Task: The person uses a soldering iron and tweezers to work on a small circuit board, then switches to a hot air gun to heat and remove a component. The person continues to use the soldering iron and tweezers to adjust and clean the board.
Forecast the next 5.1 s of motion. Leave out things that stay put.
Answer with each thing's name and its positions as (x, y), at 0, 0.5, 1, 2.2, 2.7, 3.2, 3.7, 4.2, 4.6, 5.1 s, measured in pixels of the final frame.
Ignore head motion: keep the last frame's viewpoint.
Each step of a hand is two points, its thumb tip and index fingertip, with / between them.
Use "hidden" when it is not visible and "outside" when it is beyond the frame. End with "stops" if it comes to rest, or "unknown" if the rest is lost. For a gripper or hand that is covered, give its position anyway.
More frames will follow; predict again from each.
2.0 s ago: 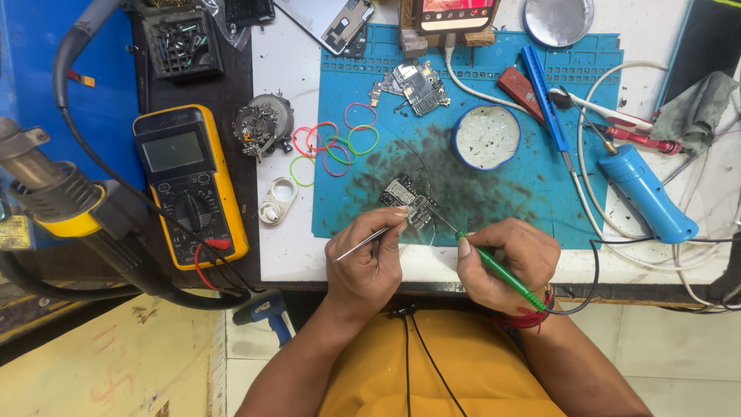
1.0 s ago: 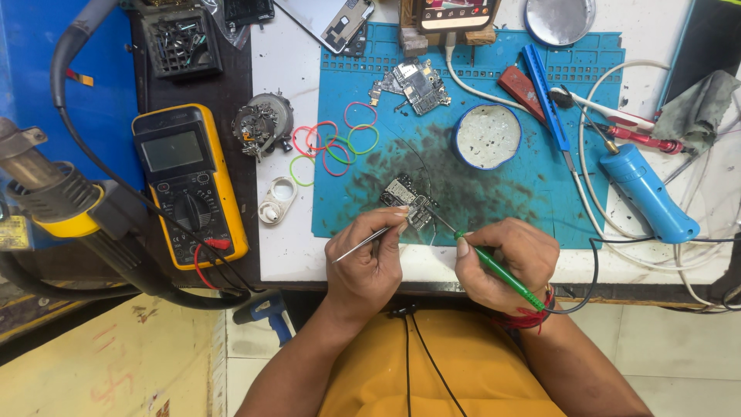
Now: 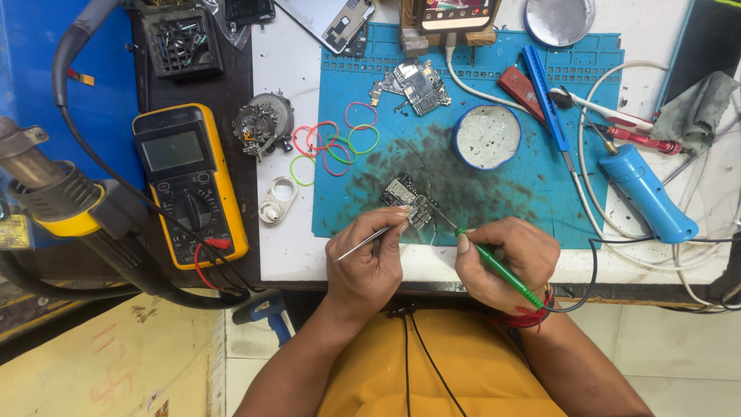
green soldering iron: (496, 264) (492, 267) (458, 244) (512, 252) (507, 252) (509, 252) (518, 250) (509, 253) stops
metal tweezers: (368, 240) (369, 239) (341, 228) (364, 210) (365, 211) (366, 211) (365, 210) (369, 213) stops
small circuit board with metal shield: (409, 202) (410, 202) (409, 206) (420, 198) stops
left hand: (401, 221)/(396, 217) (400, 220)/(395, 216) (373, 218)/(362, 204) (399, 203)/(396, 197) stops
right hand: (462, 234)/(476, 238) (460, 240)/(474, 242) (444, 229)/(436, 201) (482, 233)/(489, 228) (475, 234)/(483, 230) (475, 234)/(482, 230) (481, 229)/(491, 223) (475, 230)/(484, 231) stops

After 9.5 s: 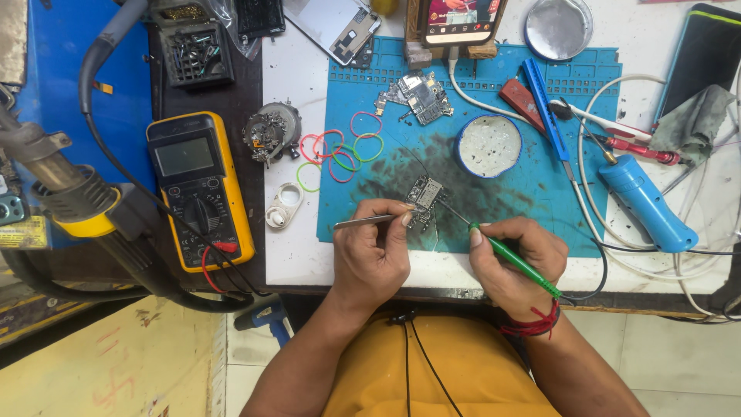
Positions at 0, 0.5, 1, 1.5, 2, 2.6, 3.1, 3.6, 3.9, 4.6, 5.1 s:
green soldering iron: (509, 255) (509, 255) (508, 255) (507, 255) (482, 244) (457, 232) (494, 247) (495, 257) stops
metal tweezers: (373, 219) (373, 219) (373, 219) (373, 219) (361, 221) (342, 227) (359, 213) (364, 214) stops
small circuit board with metal shield: (424, 202) (424, 201) (424, 201) (424, 200) (420, 202) (417, 214) (422, 216) stops
left hand: (405, 212)/(402, 208) (406, 213)/(401, 207) (405, 212)/(402, 208) (405, 212)/(402, 208) (397, 214)/(390, 205) (375, 224)/(364, 211) (394, 207)/(389, 202) stops
right hand: (476, 230)/(487, 229) (476, 230)/(486, 231) (476, 230)/(486, 231) (476, 230)/(484, 229) (452, 230)/(457, 209) (416, 242)/(436, 195) (469, 224)/(480, 208) (459, 231)/(470, 228) stops

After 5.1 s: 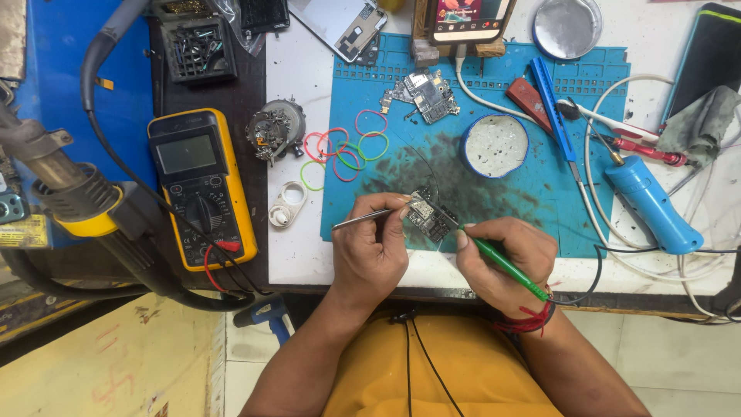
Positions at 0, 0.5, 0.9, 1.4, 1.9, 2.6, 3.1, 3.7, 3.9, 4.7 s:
green soldering iron: (499, 258) (499, 258) (500, 259) (499, 259) (499, 259) (500, 261) (500, 262) (521, 251) (539, 261) (542, 253)
right hand: (463, 233)/(473, 230) (462, 233)/(473, 233) (462, 231)/(473, 230) (463, 233)/(473, 231) (462, 233)/(472, 231) (464, 235)/(472, 234) (463, 235)/(473, 236) (486, 222)/(494, 222) (498, 231)/(508, 237) (494, 226)/(511, 223)

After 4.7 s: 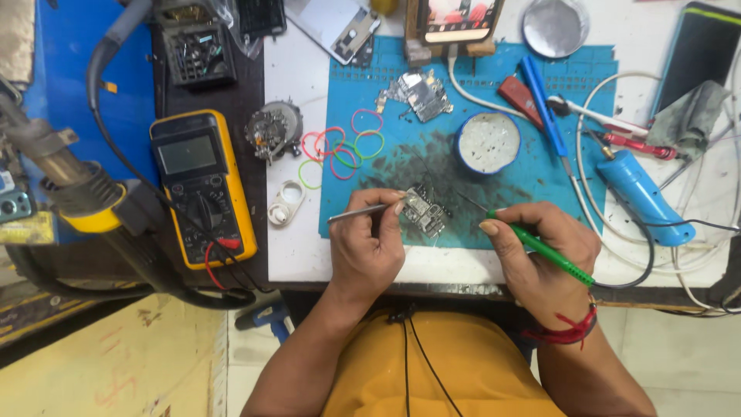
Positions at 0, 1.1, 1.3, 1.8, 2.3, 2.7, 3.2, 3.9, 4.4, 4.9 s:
green soldering iron: (535, 243) (502, 243) (501, 239) (500, 240) (500, 239) (499, 239) (500, 239) (506, 235) (465, 241) (461, 247)
metal tweezers: (365, 211) (365, 212) (365, 211) (366, 212) (367, 212) (367, 211) (367, 212) (365, 208) (342, 212) (341, 219)
small circuit board with metal shield: (423, 212) (425, 212) (425, 212) (425, 212) (425, 212) (426, 212) (425, 212) (424, 214) (423, 228) (427, 233)
left hand: (396, 202)/(393, 197) (398, 203)/(391, 196) (398, 201)/(393, 196) (398, 202)/(393, 197) (399, 203)/(394, 198) (399, 201)/(394, 196) (399, 201)/(394, 196) (397, 201)/(393, 197) (369, 206)/(360, 196) (366, 215)/(357, 205)
right hand: (487, 219)/(504, 216) (473, 218)/(479, 222) (471, 216)/(477, 219) (468, 216)/(474, 220) (469, 214)/(476, 220) (468, 214)/(475, 219) (468, 214)/(474, 219) (476, 208)/(479, 210) (427, 246)/(442, 208) (434, 254)/(439, 223)

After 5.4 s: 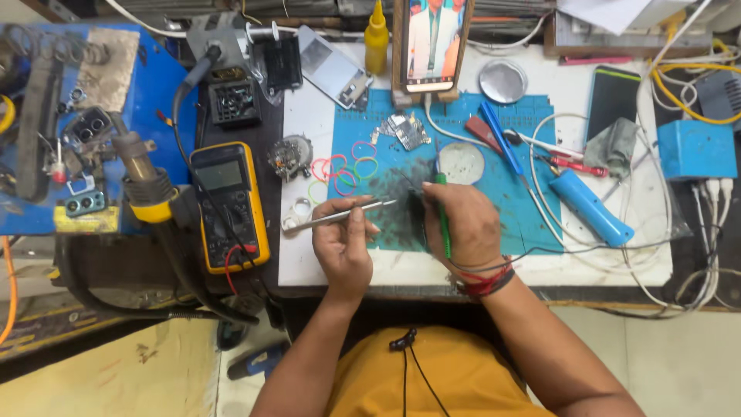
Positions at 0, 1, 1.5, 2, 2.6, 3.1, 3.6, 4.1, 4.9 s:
green soldering iron: (443, 213) (422, 131) (438, 209) (413, 206) (465, 247) (468, 253) stops
metal tweezers: (340, 215) (333, 206) (320, 213) (322, 210) (349, 219) (347, 216) (355, 217) stops
small circuit board with metal shield: (417, 210) (404, 205) (397, 203) (394, 200) (402, 195) stops
wide circuit board, silver and black: (409, 130) (403, 121) (417, 176) (410, 170) stops
left hand: (358, 214)/(350, 206) (347, 204)/(344, 197) (330, 207)/(329, 199) (335, 205)/(330, 196) (376, 214)/(372, 207) (374, 211)/(371, 206) (380, 211)/(378, 207) stops
right hand: (431, 205)/(428, 189) (402, 143)/(416, 90) (411, 215)/(422, 177) (396, 218)/(398, 179) (447, 234)/(450, 223) (442, 235)/(451, 232) (439, 235)/(448, 234) stops

